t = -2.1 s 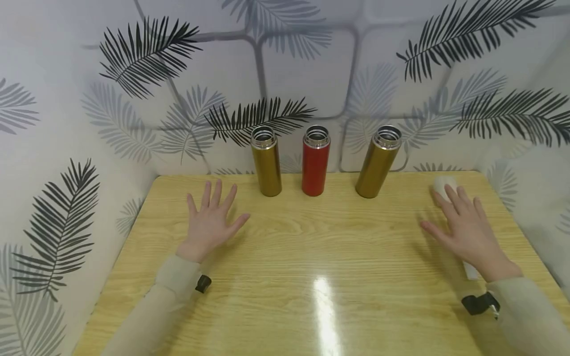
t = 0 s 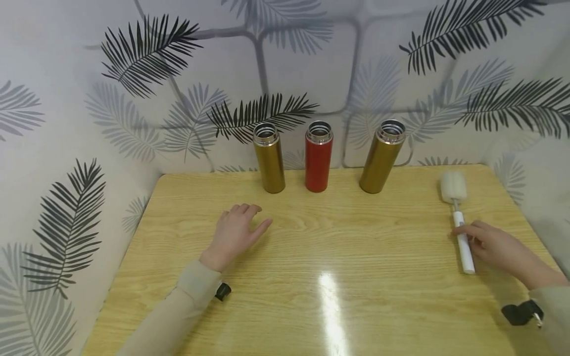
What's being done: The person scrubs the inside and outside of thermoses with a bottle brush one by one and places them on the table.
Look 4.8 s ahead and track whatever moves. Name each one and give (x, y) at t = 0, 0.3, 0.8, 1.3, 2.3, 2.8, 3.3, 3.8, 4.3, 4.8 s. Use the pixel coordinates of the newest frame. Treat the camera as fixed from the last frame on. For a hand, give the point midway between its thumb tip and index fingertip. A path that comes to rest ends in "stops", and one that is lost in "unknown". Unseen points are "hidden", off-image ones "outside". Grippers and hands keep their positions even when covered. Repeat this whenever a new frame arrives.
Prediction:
white sponge bottle brush: (459, 219) (464, 212) (482, 205) (473, 198) (423, 197) (415, 194) (405, 195) (402, 193) (398, 194) (396, 194)
left hand: (268, 213) (269, 213) (269, 214) (267, 211) (264, 205) (264, 179) (267, 163) (272, 157) (273, 153) (276, 157)
right hand: (448, 234) (452, 226) (469, 205) (465, 192) (415, 184) (411, 182) (404, 180) (400, 179) (396, 180) (393, 179)

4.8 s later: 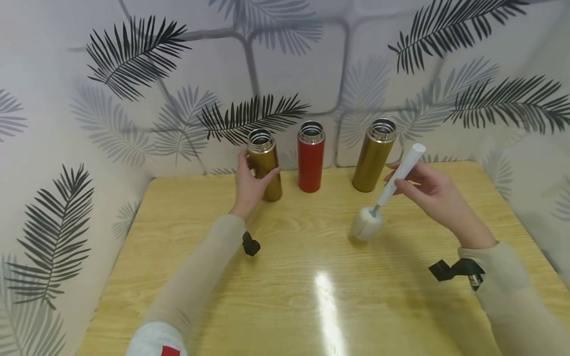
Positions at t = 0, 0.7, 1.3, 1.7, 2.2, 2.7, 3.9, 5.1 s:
white sponge bottle brush: (387, 193) (387, 193) (389, 192) (390, 191) (391, 188) (401, 168) (387, 144) (358, 155)
gold thermos: (265, 166) (285, 188) (308, 205) (312, 210) (316, 215) stops
left hand: (268, 158) (287, 180) (310, 198) (313, 202) (317, 207) (317, 209) stops
right hand: (385, 178) (385, 177) (387, 176) (388, 175) (389, 170) (411, 151) (412, 120) (376, 124)

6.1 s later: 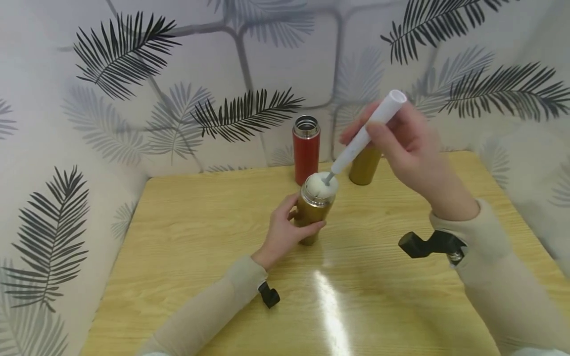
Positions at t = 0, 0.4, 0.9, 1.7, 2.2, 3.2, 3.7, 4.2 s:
white sponge bottle brush: (348, 154) (356, 154) (352, 164) (346, 175) (336, 180) (334, 187) (333, 187) (337, 183)
gold thermos: (312, 211) (303, 201) (299, 202) (295, 200) (305, 194) (306, 195) (307, 197) (299, 197)
left hand: (318, 205) (310, 199) (305, 200) (301, 199) (308, 194) (309, 195) (307, 196) (302, 197)
right hand: (361, 126) (378, 130) (374, 142) (369, 157) (351, 168) (341, 180) (345, 177) (364, 168)

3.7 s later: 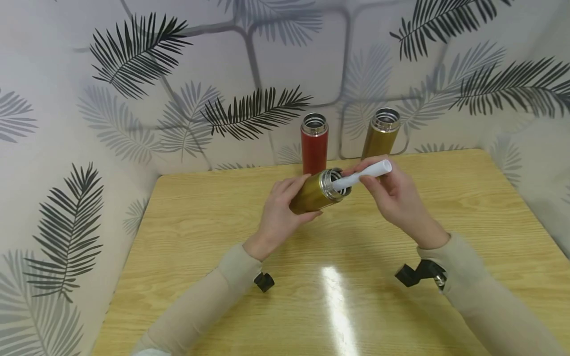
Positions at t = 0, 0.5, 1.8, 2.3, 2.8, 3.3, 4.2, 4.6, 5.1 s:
white sponge bottle brush: (341, 184) (346, 180) (349, 182) (349, 185) (349, 181) (359, 174) (387, 165) (396, 160) (408, 156)
right hand: (354, 174) (372, 165) (352, 174) (356, 174) (376, 164) (389, 154) (420, 143) (429, 139) (449, 134)

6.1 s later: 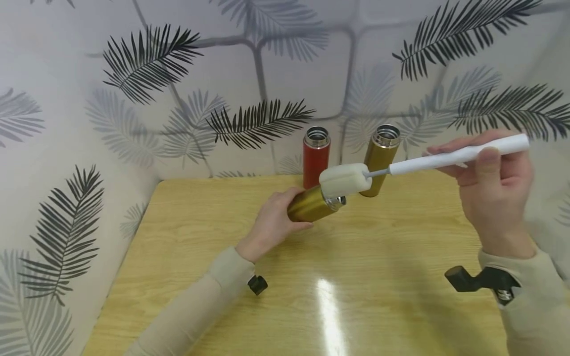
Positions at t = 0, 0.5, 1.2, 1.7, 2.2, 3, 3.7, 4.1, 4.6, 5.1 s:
white sponge bottle brush: (419, 164) (403, 161) (402, 166) (404, 168) (409, 170) (402, 156) (421, 165) (427, 164) (412, 160) (383, 168)
left hand: (309, 206) (312, 206) (310, 201) (307, 196) (304, 196) (317, 207) (306, 191) (302, 190) (304, 190) (295, 184)
right hand: (464, 149) (444, 147) (433, 152) (436, 153) (445, 150) (438, 144) (457, 151) (463, 153) (448, 161) (415, 182)

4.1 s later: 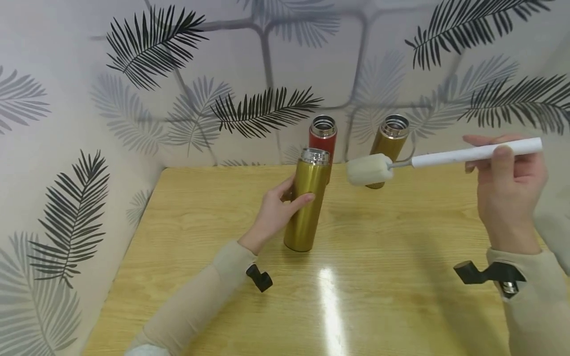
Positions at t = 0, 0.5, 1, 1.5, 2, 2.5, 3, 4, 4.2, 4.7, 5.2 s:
white sponge bottle brush: (437, 157) (421, 152) (391, 161) (380, 171) (376, 173) (373, 181) (364, 211) (370, 192) (371, 185) (374, 173) (370, 189)
gold thermos: (307, 200) (310, 201) (306, 195) (309, 197) (315, 199) (316, 201) (304, 181) (310, 194) (312, 194) (315, 201) (313, 194)
left hand: (307, 182) (308, 181) (300, 175) (303, 176) (307, 177) (308, 177) (296, 166) (301, 174) (305, 174) (311, 182) (308, 179)
right hand: (476, 147) (459, 155) (424, 176) (401, 184) (390, 187) (385, 195) (380, 216) (384, 201) (386, 196) (389, 189) (382, 199)

